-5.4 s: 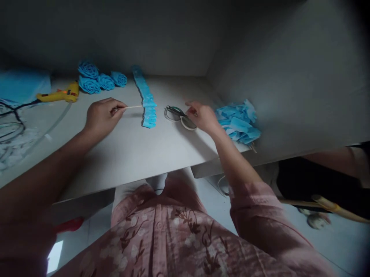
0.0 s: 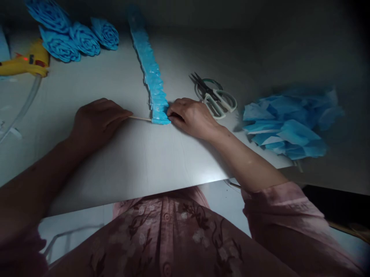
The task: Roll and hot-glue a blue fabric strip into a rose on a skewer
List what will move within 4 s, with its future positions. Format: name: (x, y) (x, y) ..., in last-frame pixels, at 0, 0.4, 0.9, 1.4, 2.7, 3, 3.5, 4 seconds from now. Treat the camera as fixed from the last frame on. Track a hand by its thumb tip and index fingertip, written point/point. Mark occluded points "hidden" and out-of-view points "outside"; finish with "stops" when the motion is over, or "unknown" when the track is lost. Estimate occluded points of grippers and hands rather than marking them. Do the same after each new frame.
left hand: (128, 116)/(131, 116) (127, 114)/(130, 115) (125, 113)/(128, 113) (125, 113)/(127, 113) (127, 112)/(130, 116) (126, 113)/(132, 115) (132, 116)/(138, 119) (131, 116)/(137, 120)
right hand: (172, 116)/(166, 118) (172, 115)/(166, 118) (172, 115)/(166, 118) (172, 114)/(166, 118) (174, 114)/(159, 116) (166, 118)/(152, 120) (163, 118)/(153, 121) (170, 113)/(158, 121)

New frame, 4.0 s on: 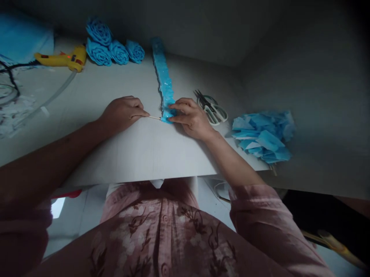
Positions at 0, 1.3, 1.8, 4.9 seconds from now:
wooden skewer: (150, 117) (136, 113) stops
white-handled scissors: (210, 108) (205, 104) (207, 99) (208, 95)
yellow hot glue gun: (67, 59) (75, 54) (66, 60) (199, 77)
left hand: (145, 113)/(148, 118) (81, 64)/(87, 58) (46, 59)/(48, 60) (76, 142)/(95, 123)
right hand: (178, 116)/(166, 121) (209, 106)/(206, 95) (198, 97)/(192, 91) (199, 67)/(191, 78)

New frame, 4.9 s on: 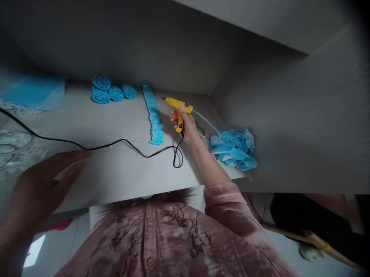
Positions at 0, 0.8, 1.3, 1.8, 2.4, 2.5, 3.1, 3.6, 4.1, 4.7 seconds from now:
yellow hot glue gun: (179, 110) (175, 110) (175, 110) (186, 107) (179, 135) (173, 134) (170, 129) (179, 125) (184, 123) (184, 124)
left hand: (82, 169)/(98, 152) (178, 130)/(175, 125) (181, 131)/(179, 123) (152, 156)/(158, 157) unknown
right hand: (177, 105)/(174, 110) (174, 106)/(166, 116) (176, 107)/(173, 114) (194, 101)/(186, 104) (184, 129)/(182, 133) (176, 132)/(176, 136) (172, 128)/(171, 133) (181, 123)/(179, 127) (185, 122)/(182, 126) (185, 122)/(182, 126)

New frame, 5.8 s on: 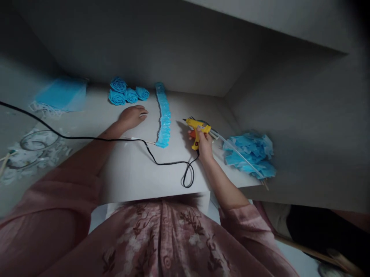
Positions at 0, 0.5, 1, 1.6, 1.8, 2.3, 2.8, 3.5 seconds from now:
yellow hot glue gun: (198, 129) (192, 132) (189, 131) (182, 130) stops
blue fabric rose: (119, 85) (119, 85) (119, 85) (120, 85) (95, 52) (141, 82) (140, 82) (159, 103)
left hand: (144, 116)/(148, 115) (144, 118)/(147, 116) (137, 108)/(142, 110) (132, 79)/(123, 82) (99, 46)/(93, 41) (121, 62)/(138, 56) (156, 99)/(155, 87) (164, 116)/(161, 109)

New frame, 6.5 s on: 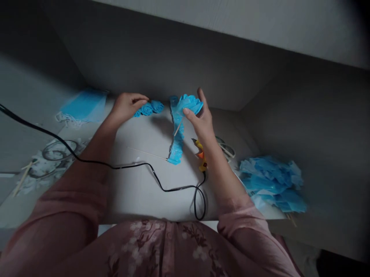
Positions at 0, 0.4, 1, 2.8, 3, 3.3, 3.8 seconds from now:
blue fabric rose: (190, 105) (180, 109) (153, 132) stops
small blue fabric rose: (157, 107) (157, 107) (157, 107) (170, 118) (171, 117) (171, 114) (165, 111)
left hand: (149, 101)/(149, 101) (176, 130)/(172, 130) (137, 120)/(142, 120) (175, 125)/(170, 126) (174, 126)/(173, 124) (173, 121)/(166, 123) (153, 105)/(160, 104)
right hand: (181, 111)/(197, 86) (169, 119)/(186, 86) (176, 100)/(183, 83) (151, 137)/(166, 76) (155, 129)/(171, 76) (158, 122)/(167, 78) (157, 111)/(156, 100)

